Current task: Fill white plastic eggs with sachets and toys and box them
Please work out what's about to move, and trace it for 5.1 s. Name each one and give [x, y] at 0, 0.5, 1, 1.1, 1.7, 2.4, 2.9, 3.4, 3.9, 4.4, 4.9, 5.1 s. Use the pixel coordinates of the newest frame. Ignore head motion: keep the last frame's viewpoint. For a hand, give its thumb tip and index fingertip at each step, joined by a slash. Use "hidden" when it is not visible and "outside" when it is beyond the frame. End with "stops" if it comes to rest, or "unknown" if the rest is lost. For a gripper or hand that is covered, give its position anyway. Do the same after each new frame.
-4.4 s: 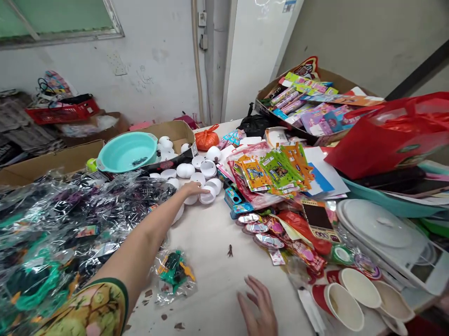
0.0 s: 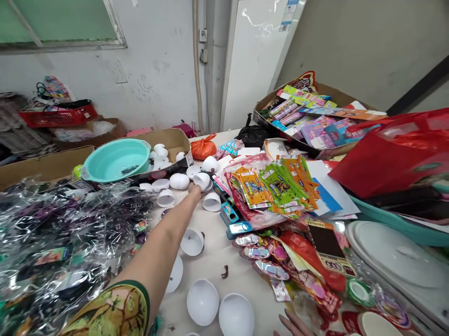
white plastic egg half: hidden hidden [205, 182] [205, 182] [204, 183] outside outside outside outside outside outside outside
white plastic egg half: [179, 181] [183, 179] [172, 174] [170, 184] [196, 271] outside outside outside outside outside [167, 306] [167, 307]

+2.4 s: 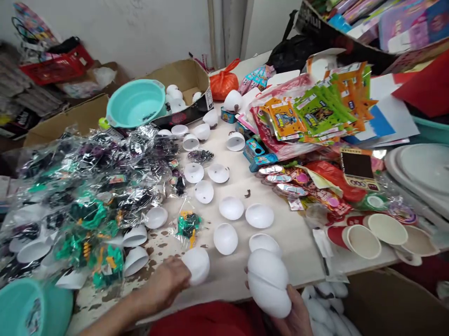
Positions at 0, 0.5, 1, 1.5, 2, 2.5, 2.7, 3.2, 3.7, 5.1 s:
white plastic egg half: [196, 265] [198, 254] [188, 265] [188, 265] [188, 265] [188, 265] [205, 270] [195, 254] stops
white plastic egg half: [268, 268] [255, 283] [215, 294] [220, 299] [204, 271] [206, 213] stops
white plastic egg half: [269, 295] [254, 317] outside outside outside [237, 268] [237, 268] [237, 261] [239, 263] [243, 261]
white plastic egg half: hidden hidden [221, 325] [224, 318] [227, 311] [249, 300] [255, 319] [218, 277] [216, 275] [211, 278]
white plastic egg half: hidden hidden hidden hidden hidden hidden hidden [131, 244] [128, 244] [173, 273]
left hand: [184, 278]/[185, 281] [189, 269]/[193, 270] outside/[226, 294] outside/[230, 328] [190, 295]/[210, 256] [199, 221]/[197, 208] [211, 282]/[212, 261] [211, 297]/[210, 294] [150, 254]/[153, 244] unknown
right hand: [286, 278]/[261, 257] [269, 301]/[256, 276] outside/[215, 307] [220, 311]/[213, 306] [224, 320]/[225, 317] [250, 280]/[252, 286] [261, 312]/[256, 293] [241, 280]/[237, 273] [245, 290]/[241, 273] [198, 319]/[194, 308]

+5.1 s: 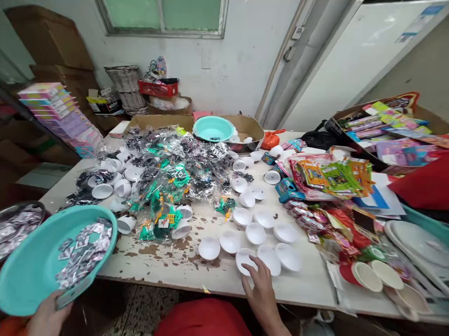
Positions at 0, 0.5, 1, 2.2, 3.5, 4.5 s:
teal basin of sachets: hidden [161, 166] hidden [197, 148] stops
handful of silver sachets: hidden hidden hidden [224, 178] [269, 240] [270, 300]
right hand: [246, 273]/[243, 265] [249, 250]/[247, 243] [263, 257]/[262, 250] [266, 217]/[262, 210] [274, 232]/[276, 236] [272, 284]/[269, 287]

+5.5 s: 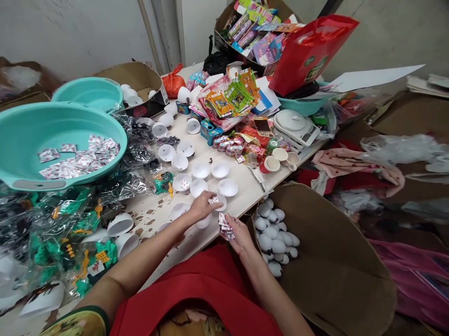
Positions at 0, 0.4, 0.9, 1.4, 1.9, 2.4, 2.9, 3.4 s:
handful of silver sachets: [225, 226] [221, 216] [221, 208] [229, 201] [237, 196] [233, 208] [229, 205] [184, 184]
left hand: [221, 206]/[218, 199] [205, 192]/[206, 197] [209, 180]/[209, 183] [227, 192]/[229, 192] [228, 178]/[227, 181] [234, 189]/[231, 190] [230, 200]/[231, 194] [186, 182]/[188, 176]
right hand: [224, 214]/[225, 219] [217, 209]/[218, 210] [219, 199]/[218, 200] [229, 193]/[226, 193] [236, 188]/[234, 191] [231, 196]/[230, 199] [232, 193]/[229, 194] [199, 172]/[183, 171]

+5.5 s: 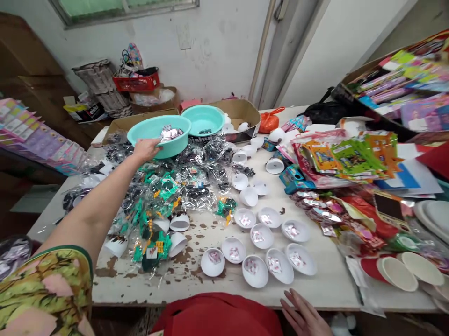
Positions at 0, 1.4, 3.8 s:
dark toy in clear bag: hidden [192, 194] [263, 299]
left hand: [162, 150]/[159, 146] [197, 213]/[200, 205] [270, 294]/[270, 299]
right hand: [293, 294]/[290, 290] [371, 310]/[331, 277] unknown

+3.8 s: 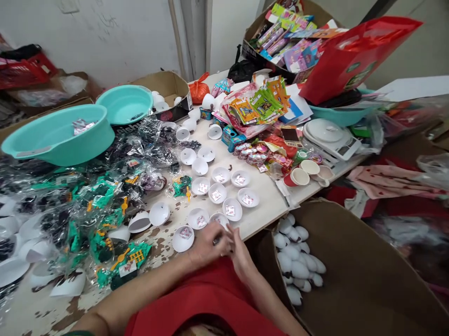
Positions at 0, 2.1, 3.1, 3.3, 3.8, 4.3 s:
white plastic egg half: [219, 221] hidden [234, 214] [227, 218] [219, 218] [223, 216]
dark toy in clear bag: [223, 242] [228, 215] [236, 204] [229, 207] [218, 207] [218, 213]
white egg top with brown print: hidden hidden [206, 188] [199, 193] [186, 197] [208, 206]
left hand: [223, 235]/[224, 239] [242, 204]/[243, 209] [201, 171]/[200, 173] [186, 176]/[200, 173] [192, 202]/[194, 185] [211, 211]/[212, 194]

